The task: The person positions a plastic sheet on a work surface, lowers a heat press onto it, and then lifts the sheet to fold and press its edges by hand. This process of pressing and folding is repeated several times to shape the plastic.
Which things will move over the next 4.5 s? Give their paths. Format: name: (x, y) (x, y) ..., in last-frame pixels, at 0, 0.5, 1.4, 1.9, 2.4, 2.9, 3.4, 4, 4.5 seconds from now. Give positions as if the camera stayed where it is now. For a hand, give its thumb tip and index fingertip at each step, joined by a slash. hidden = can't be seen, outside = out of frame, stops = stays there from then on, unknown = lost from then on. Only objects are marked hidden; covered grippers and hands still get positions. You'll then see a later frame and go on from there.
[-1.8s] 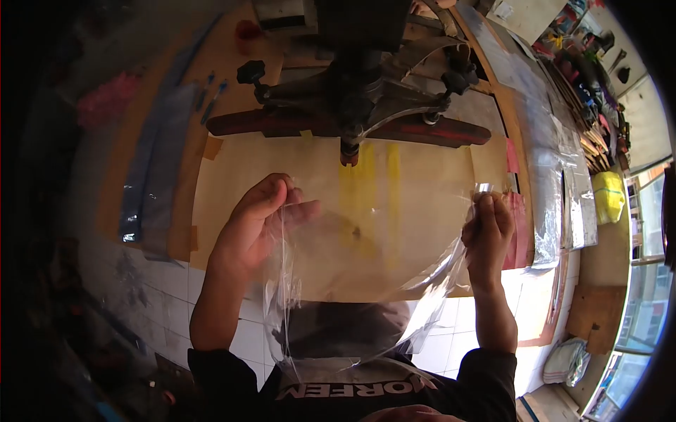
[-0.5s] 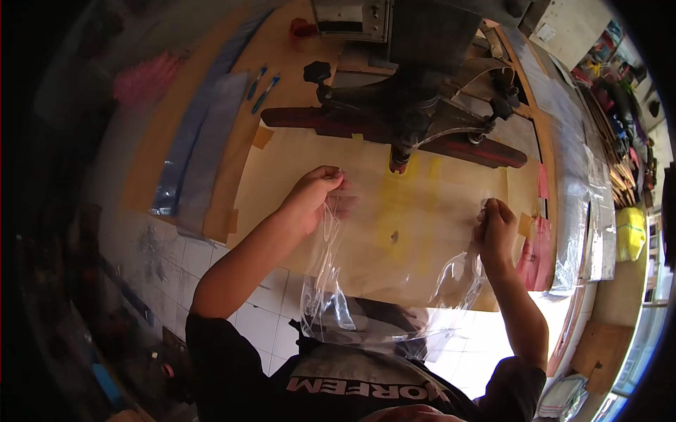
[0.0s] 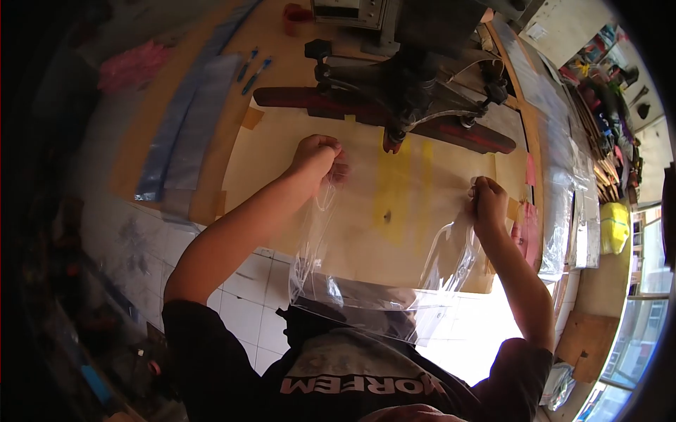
clear plastic sheet: (387, 249) (392, 233) (391, 221) (387, 212) stops
left hand: (339, 143)/(339, 143) (352, 135)/(342, 124) (357, 160)/(354, 137) (341, 139)/(333, 130) (345, 131)/(343, 134) (341, 130)/(340, 135) (348, 131)/(347, 134) (342, 127)/(340, 138) (348, 126)/(340, 136)
right hand: (481, 175)/(472, 178) (480, 162)/(473, 163) (479, 165)/(475, 167) (479, 162)/(476, 165) (480, 161)/(477, 165) (480, 161)/(477, 165) (483, 162)/(478, 168) (481, 163)/(476, 166) (477, 164)/(476, 161)

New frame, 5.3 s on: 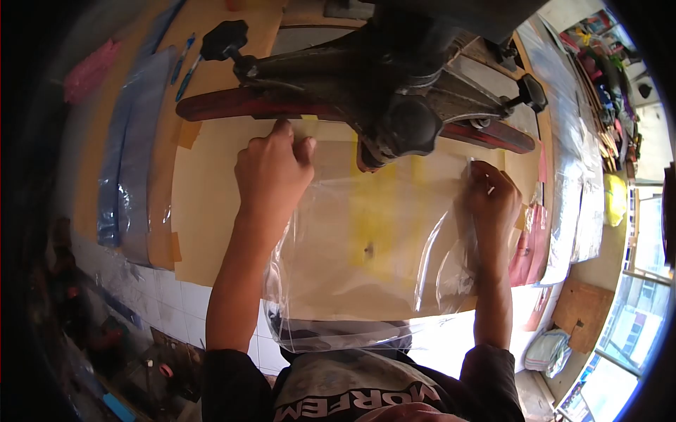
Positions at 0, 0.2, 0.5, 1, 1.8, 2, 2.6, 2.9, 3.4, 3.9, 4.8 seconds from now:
clear plastic sheet: (374, 245) (376, 246) (378, 248) (382, 247) (386, 252) (385, 252) (387, 250) (386, 248) (371, 245) stops
left hand: (308, 140)/(290, 140) (309, 140)/(292, 144) (313, 154)/(298, 155) (314, 164)/(304, 164) (314, 166)/(307, 164) (315, 166)/(308, 164) (311, 166)/(306, 164) (316, 171)/(308, 161) (304, 168)/(302, 161) (303, 149)/(297, 138) (300, 144)/(291, 155)

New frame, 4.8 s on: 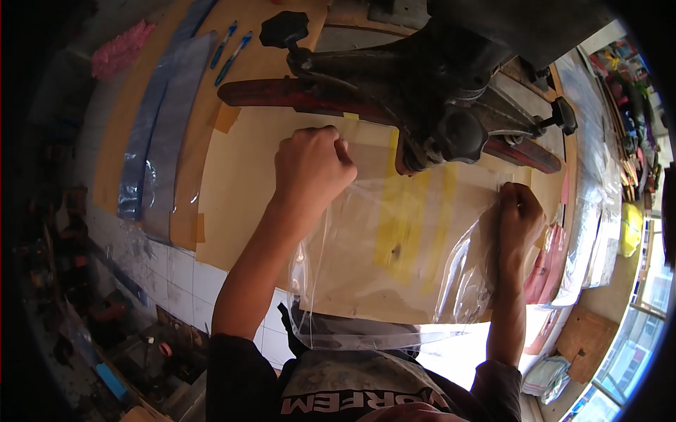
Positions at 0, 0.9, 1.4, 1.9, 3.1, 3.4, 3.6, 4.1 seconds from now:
left hand: (341, 141)/(331, 151) (342, 143)/(338, 141) (346, 161)/(340, 150) (349, 171)/(343, 144) (373, 168)/(350, 130) stops

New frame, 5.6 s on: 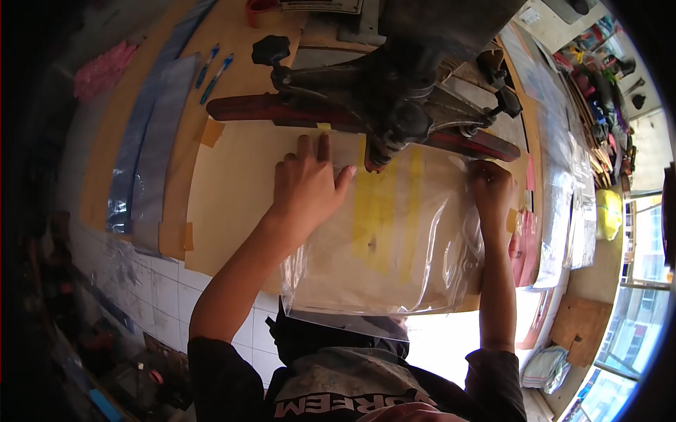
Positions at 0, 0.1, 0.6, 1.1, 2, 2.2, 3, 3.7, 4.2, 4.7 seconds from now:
right hand: (480, 166)/(477, 162) (480, 166)/(476, 162) (481, 167)/(477, 163) (482, 169)/(478, 163) (483, 167)/(479, 163) (483, 169)/(478, 163) (483, 170)/(480, 163) (484, 171)/(480, 162) (486, 179)/(486, 169) (535, 259)/(531, 258)

